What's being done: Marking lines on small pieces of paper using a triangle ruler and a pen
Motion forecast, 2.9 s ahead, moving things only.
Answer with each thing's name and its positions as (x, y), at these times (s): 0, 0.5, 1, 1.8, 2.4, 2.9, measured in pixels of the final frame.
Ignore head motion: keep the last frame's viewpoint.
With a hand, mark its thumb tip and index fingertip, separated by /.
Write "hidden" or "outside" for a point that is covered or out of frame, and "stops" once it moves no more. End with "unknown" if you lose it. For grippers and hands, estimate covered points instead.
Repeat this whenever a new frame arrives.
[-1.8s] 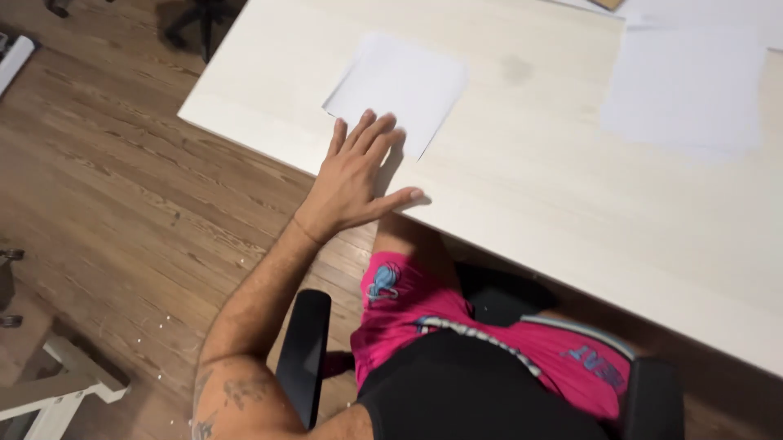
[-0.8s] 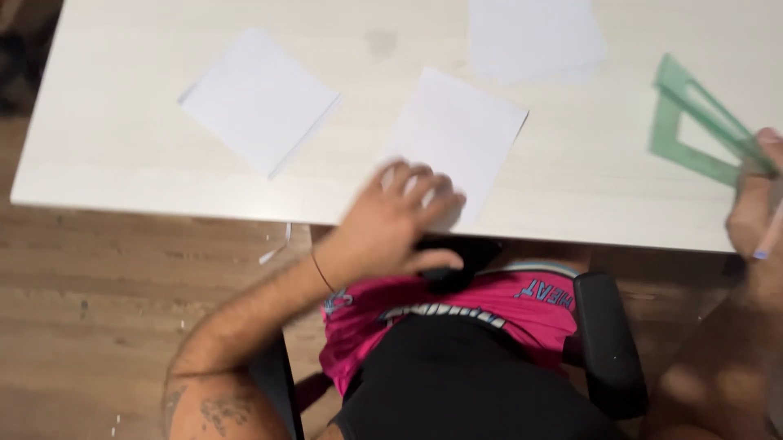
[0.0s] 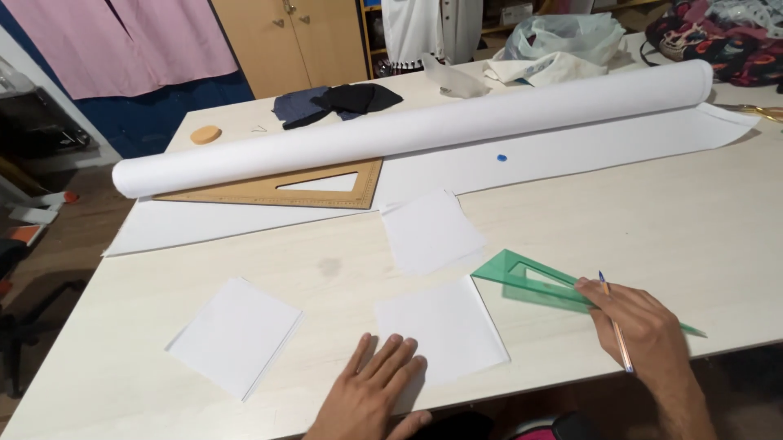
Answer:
green transparent triangle ruler: (553, 281) (554, 285) (556, 284) (549, 288) (546, 295) (506, 355)
orange and blue ballpoint pen: (615, 323) (619, 329) (624, 330) (615, 332) (620, 335) (582, 365)
left hand: (428, 415)/(426, 350) outside/(397, 368) (304, 275)/(330, 251) outside/(431, 364) outside/(432, 366) outside/(421, 384)
right hand: (601, 302)/(581, 285) (603, 307)/(583, 289) (604, 308)/(584, 290) (605, 308)/(578, 291) (603, 309)/(579, 297) (550, 345)/(535, 343)

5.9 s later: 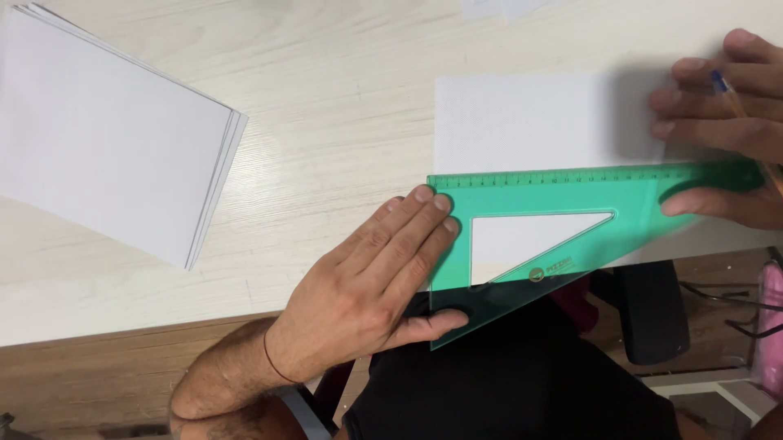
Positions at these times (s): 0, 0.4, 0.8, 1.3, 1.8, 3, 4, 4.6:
small white paper sheet: (551, 169) (551, 169) (551, 169) (551, 169) (551, 169) (454, 181) (441, 137) (438, 143)
green transparent triangle ruler: (544, 230) (551, 227) (548, 221) (545, 222) (547, 237) (491, 293) (452, 271) (464, 252)
orange and blue ballpoint pen: (751, 137) (717, 77) (633, 119) (626, 129) (701, 106) (473, 132) (458, 108) (465, 124)
left hand: (474, 320)/(452, 221) (478, 317)/(457, 216) (477, 312)/(455, 211) (477, 314)/(455, 214) (460, 310)/(458, 224) (463, 394)/(445, 330) (402, 381)/(406, 262) (413, 359)/(410, 247)
right hand: (675, 212)/(660, 123) (632, 148)/(610, 82) (535, 158)/(530, 152) (538, 160)/(535, 163) (600, 121)/(572, 102) (456, 159)/(410, 162) (432, 121)/(407, 150) (418, 153)/(404, 143)

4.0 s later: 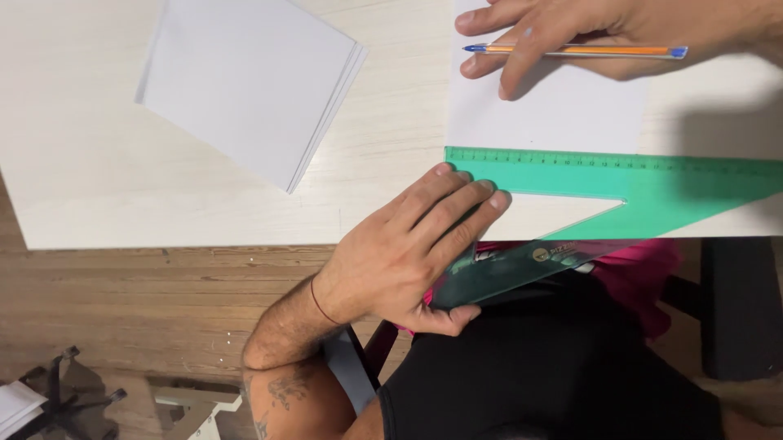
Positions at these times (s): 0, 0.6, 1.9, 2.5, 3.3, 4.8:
green transparent triangle ruler: (553, 210) (563, 197) (553, 197) (544, 196) (557, 197) (553, 188)
orange and blue ballpoint pen: (575, 51) (582, 64) (629, 22) (588, 80) (608, 62) (583, 66)
left hand: (485, 317)/(503, 200) (495, 302)/(505, 189) (487, 303)/(498, 187) (481, 298)/(493, 185) (492, 295)/(501, 186) (487, 293)/(500, 181)
right hand: (544, 65)/(510, 96) (524, 96)/(513, 83) (560, 14)/(493, 28) (512, 127)/(490, 123) (517, 111)/(490, 113) (536, 126)/(518, 136)

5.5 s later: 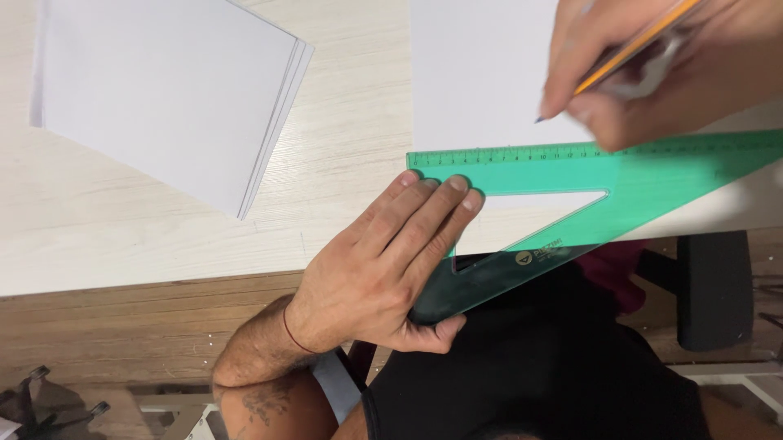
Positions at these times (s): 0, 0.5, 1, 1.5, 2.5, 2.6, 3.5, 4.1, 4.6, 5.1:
small white paper sheet: (511, 73) (511, 73) (511, 73) (511, 73) (586, 210) (649, 125) outside outside outside hidden
small white paper sheet: (166, 86) (166, 86) (166, 86) (166, 86) (166, 86) (166, 86) (195, 111) (515, 169) (489, 150) (545, 151)
green transparent triangle ruler: (533, 209) (554, 206) (553, 203) (557, 211) outside outside outside outside (721, 136) (673, 183)
orange and blue ballpoint pen: (626, 53) (711, 60) (696, 60) (676, 41) hidden hidden hidden outside outside outside
left hand: (469, 321)/(473, 200) (489, 317)/(488, 199) (489, 316)/(488, 197) (489, 326)/(491, 223) (512, 262)/(581, 260) (539, 140)/(610, 123) (362, 291)/(275, 196) (451, 306)/(467, 229) (577, 408)/(550, 297) (459, 325)/(424, 194)
right hand: (566, 117)/(532, 117) (629, 127)/(588, 134) (613, 136)/(578, 154) (617, 106)/(588, 107) outside unknown

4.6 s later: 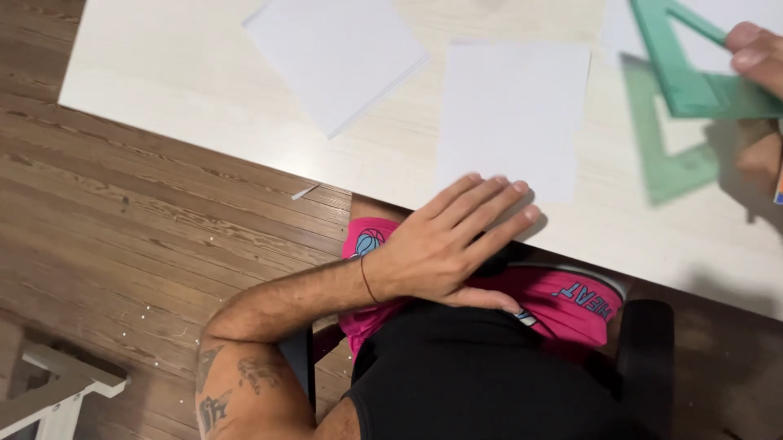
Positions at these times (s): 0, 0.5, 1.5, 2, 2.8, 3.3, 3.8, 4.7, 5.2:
small white paper sheet: (514, 120) (544, 139) (509, 148) (509, 148) (509, 148) (509, 148) (509, 148) (533, 154) (566, 139)
green transparent triangle ruler: (638, 150) (611, 191) (525, 200) (512, 186) (513, 179) (501, 167) (501, 168) (616, 225) (666, 227)
orange and blue ballpoint pen: (735, 155) (707, 171) (593, 210) (603, 206) (637, 141) (554, 107) (548, 115) (667, 256) (715, 269)
left hand: (514, 311)/(523, 208) (461, 204)/(466, 135) (445, 144)/(452, 110) (445, 180)/(452, 103) (448, 180)/(460, 99) (448, 182)/(456, 103) (449, 182)/(454, 102) (453, 196)/(476, 132) (507, 239)/(531, 169)

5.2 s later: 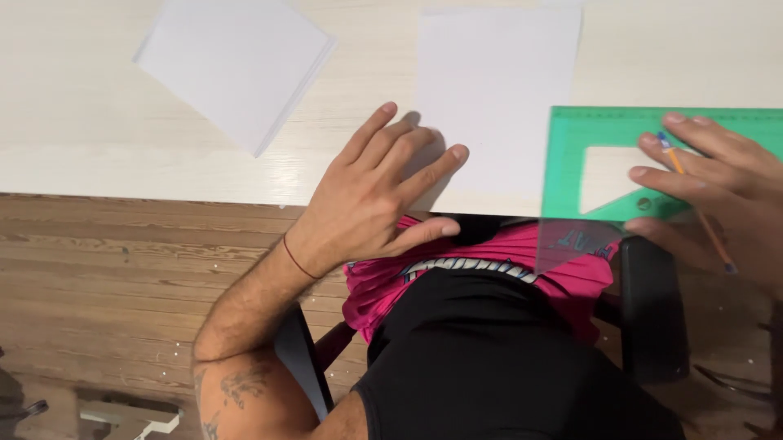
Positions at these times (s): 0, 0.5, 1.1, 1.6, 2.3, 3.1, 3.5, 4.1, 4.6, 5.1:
small white paper sheet: (498, 104) (487, 82) (482, 74) stops
green transparent triangle ruler: (636, 165) (585, 181) (533, 170) (528, 172) (527, 172) (528, 173) (527, 173) (520, 165) (515, 167) (514, 170)
orange and blue ballpoint pen: (696, 202) (620, 227) (589, 203) (633, 182) (633, 180) (646, 182) (643, 182) (607, 138) (577, 102) (576, 108)
left hand: (456, 231)/(466, 147) (437, 151)/(441, 92) (461, 178)/(445, 84) (455, 177)/(444, 82) (457, 176)/(445, 82) (459, 177)/(447, 86) (457, 177)/(445, 86) (462, 181)/(445, 84) (458, 185)/(444, 88) (459, 187)/(443, 91)
right hand: (631, 227)/(637, 173) (568, 257)/(560, 204) (538, 234)/(530, 172) (564, 210)/(579, 156) (565, 215)/(576, 152) (583, 216)/(590, 154) (579, 215)/(588, 155) unknown

